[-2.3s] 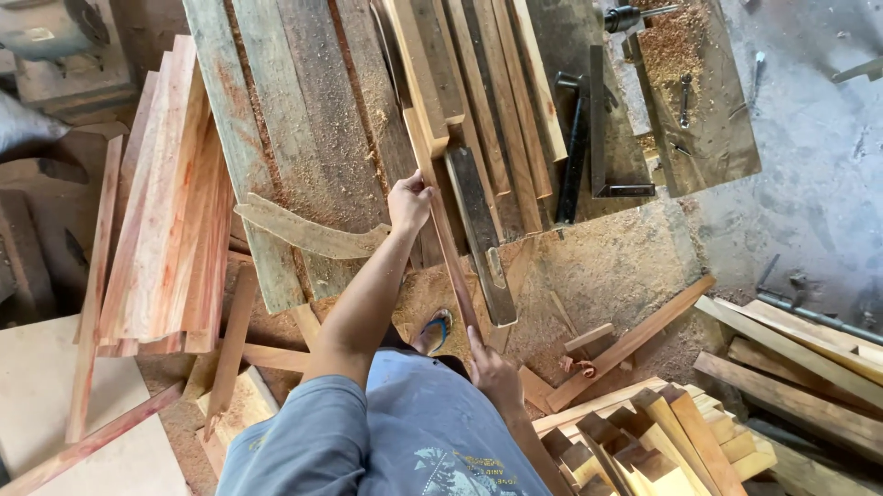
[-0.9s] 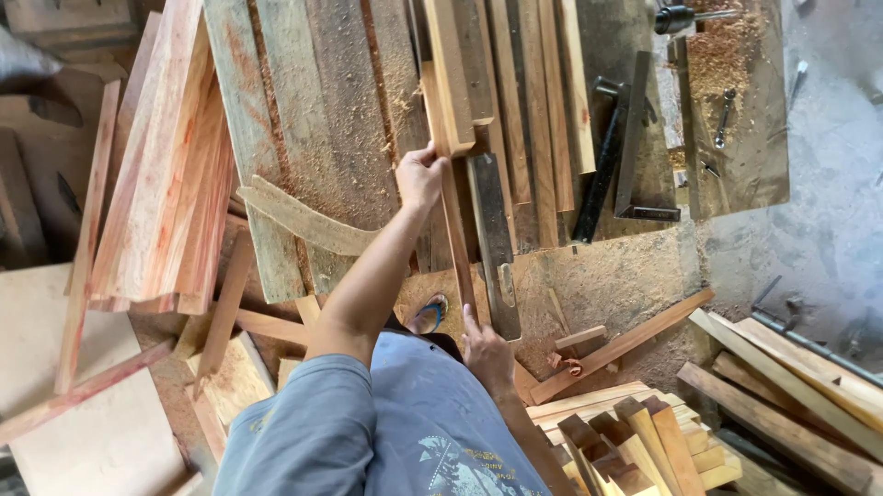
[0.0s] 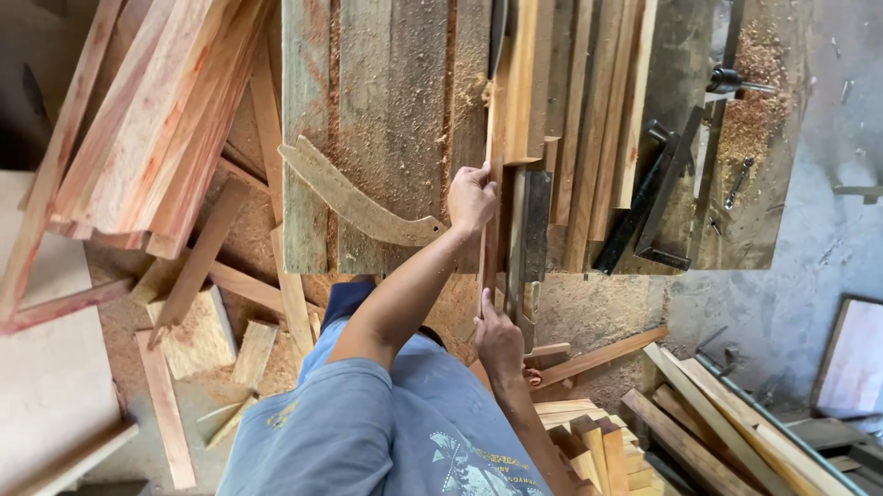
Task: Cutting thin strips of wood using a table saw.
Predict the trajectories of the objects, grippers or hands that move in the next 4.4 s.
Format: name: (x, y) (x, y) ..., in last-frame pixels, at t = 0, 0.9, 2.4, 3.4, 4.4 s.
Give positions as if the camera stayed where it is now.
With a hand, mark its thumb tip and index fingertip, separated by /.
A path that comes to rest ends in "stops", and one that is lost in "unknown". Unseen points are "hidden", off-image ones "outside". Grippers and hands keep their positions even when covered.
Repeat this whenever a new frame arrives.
thin reddish wood strip: (495, 172) (497, 135) (505, 104) (508, 63) (518, 54)
left hand: (494, 183)/(490, 168) (490, 197)/(489, 190) (499, 156)/(498, 143) (496, 167)/(496, 158) (482, 212)/(502, 164)
right hand: (477, 319)/(488, 288) (485, 294)/(489, 266) (488, 253)/(494, 219) (493, 224)/(497, 192) (490, 204)/(502, 179)

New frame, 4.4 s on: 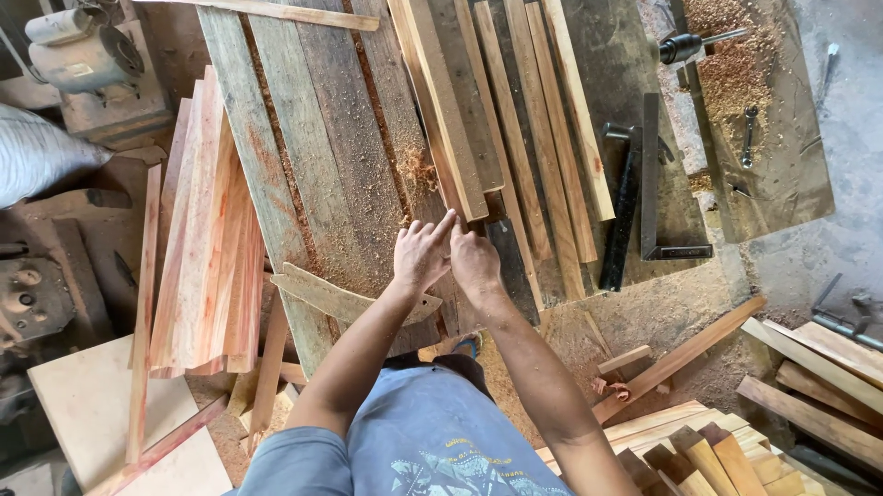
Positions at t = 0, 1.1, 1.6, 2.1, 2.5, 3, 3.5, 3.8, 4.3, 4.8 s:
thin reddish wood strip: (425, 110) (429, 123) (424, 122) (415, 108) (422, 69) (415, 55) (414, 51) (413, 39) (415, 23) (416, 13)
curved wooden push stick: (345, 304) (464, 346) (483, 300) (474, 287) (474, 271) (457, 278) (448, 281) (444, 276) (442, 263) (442, 247)
left hand: (451, 256)/(450, 208) (451, 240)/(445, 194) (447, 236)/(438, 188) (446, 232)/(436, 185) (334, 61)/(338, 62) outside outside stops
right hand: (458, 244)/(460, 218) (496, 388)/(495, 364) (490, 351)/(501, 315) (481, 335)/(491, 299) (483, 324)/(492, 293) (454, 330)/(470, 289) (447, 337)/(461, 292) (445, 330)/(460, 286) (442, 315)/(457, 272) (442, 296)/(460, 253)

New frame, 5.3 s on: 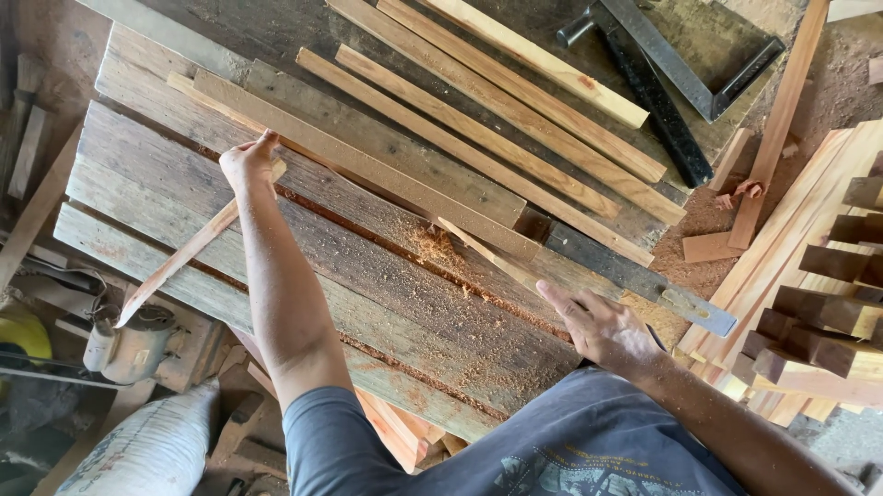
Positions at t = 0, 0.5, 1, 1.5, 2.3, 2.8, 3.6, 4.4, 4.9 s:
thin reddish wood strip: (301, 150) (297, 149) (290, 146) (283, 143) (183, 98) (178, 92) (168, 91) (352, 301) (354, 311)
curved wooden push stick: (519, 274) (515, 271) (512, 268) (505, 263) (401, 213) (355, 223) (529, 310) (534, 304) (536, 310)
left hand: (275, 129)/(268, 140) (278, 130)/(272, 141) (277, 129)/(271, 140) (282, 131)/(277, 144) (288, 130)/(285, 144) (266, 123)/(271, 142) (260, 136)/(264, 146) (431, 331)/(409, 318) (452, 342)/(416, 343)
right hand: (566, 318)/(546, 281) (563, 314)/(542, 279) (559, 307)/(539, 277) (549, 302)/(527, 270) (439, 241)/(403, 215) (418, 268)/(375, 239) (596, 309)/(555, 306) (603, 318)/(557, 301) (597, 318)/(556, 302)

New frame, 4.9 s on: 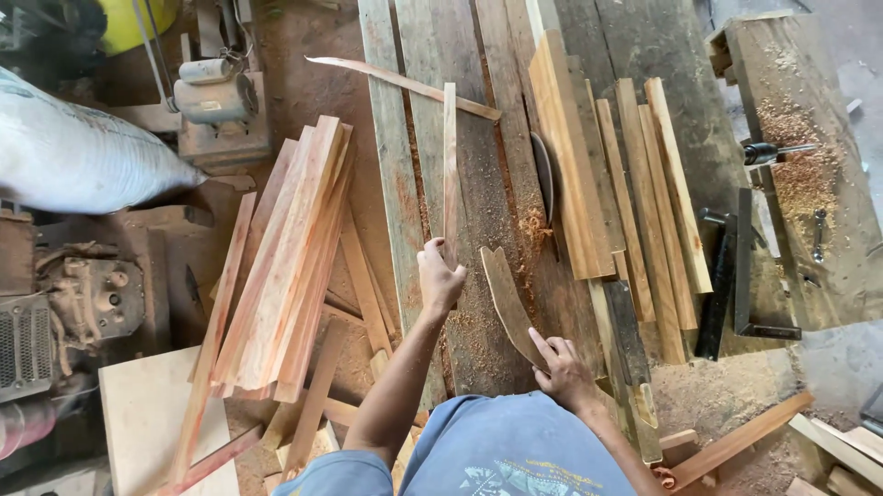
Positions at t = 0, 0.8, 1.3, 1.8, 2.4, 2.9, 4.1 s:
thin reddish wood strip: (450, 176) (458, 187) (467, 145) (477, 123) (484, 142) (479, 126) (753, 262)
curved wooden push stick: (515, 320) (512, 316) (514, 309) (515, 308) (512, 306) (511, 302) (543, 334)
left hand: (456, 267)/(437, 240) (459, 266)/(465, 248) (456, 202)/(472, 182) (465, 166)/(477, 155) (483, 184)/(493, 188) (466, 162)/(486, 153) (676, 398)/(680, 373)
right hand: (536, 369)/(534, 328) (524, 369)/(533, 328) (525, 363)/(534, 322) (528, 360)/(538, 321) (527, 359)/(536, 320) (526, 355)/(536, 317) (652, 392)/(658, 359)

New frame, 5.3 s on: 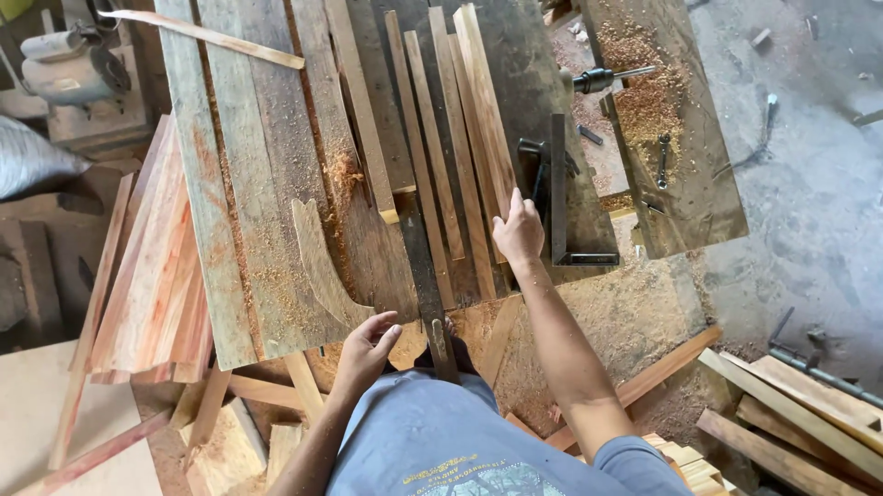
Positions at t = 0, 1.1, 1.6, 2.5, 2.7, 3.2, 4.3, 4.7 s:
thin reddish wood strip: (487, 117) (489, 142) stops
curved wooden push stick: (323, 276) (320, 260) (254, 263) (257, 278) stops
long tan wood strip: (461, 152) (469, 156) (489, 166) (472, 199) (439, 241) (358, 317) (409, 332) (431, 313)
left hand: (397, 330)/(395, 315) (378, 304)/(372, 276) (308, 312)/(301, 295) (385, 318)/(386, 298) (435, 342)/(448, 312) (316, 308)/(362, 306) (388, 286)/(392, 276) (415, 271)/(407, 256)
right hand: (494, 219)/(519, 188) (483, 285)/(492, 266) (515, 309)/(532, 296) (491, 372)/(510, 369) (497, 399)/(512, 380) (503, 443)/(499, 413) (460, 469)/(476, 443) (456, 444)/(476, 420)

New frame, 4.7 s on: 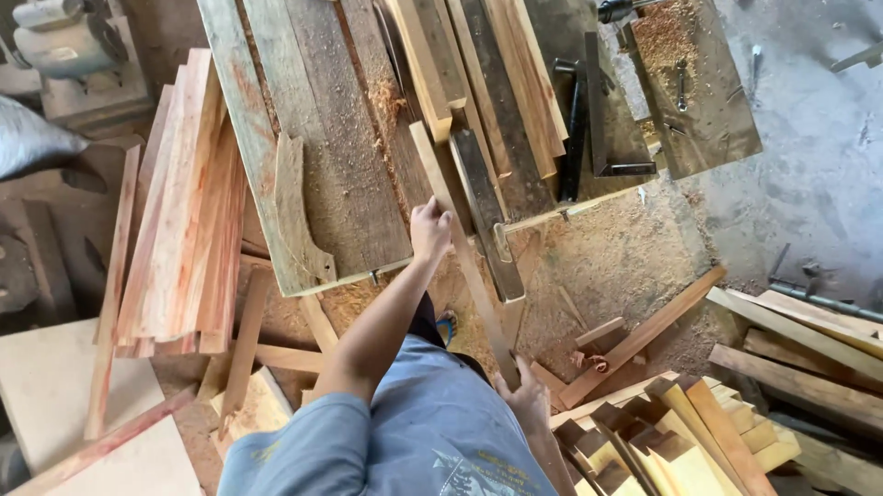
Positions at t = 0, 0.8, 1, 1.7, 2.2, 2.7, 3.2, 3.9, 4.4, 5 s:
long tan wood strip: (465, 255) (455, 233) (455, 231) (455, 223) (454, 216) (453, 210) (449, 209) (447, 198) (442, 188) (440, 170)
left hand: (447, 214)/(437, 200) (440, 180)/(435, 166) (440, 180)/(437, 167) (443, 171)/(438, 162) (439, 164)/(432, 146) (439, 158)/(436, 141) (443, 193)/(441, 196) (443, 180)/(435, 180) (438, 170)/(429, 170) (435, 151)/(427, 148)
right hand: (499, 377)/(516, 355) (503, 406)/(503, 366) (504, 407)/(503, 369) (503, 396)/(501, 362) (492, 385)/(500, 355) (488, 375)/(494, 348) (487, 377)/(493, 344) (482, 364)/(486, 330) (477, 348)/(486, 316) (476, 331)/(480, 297)

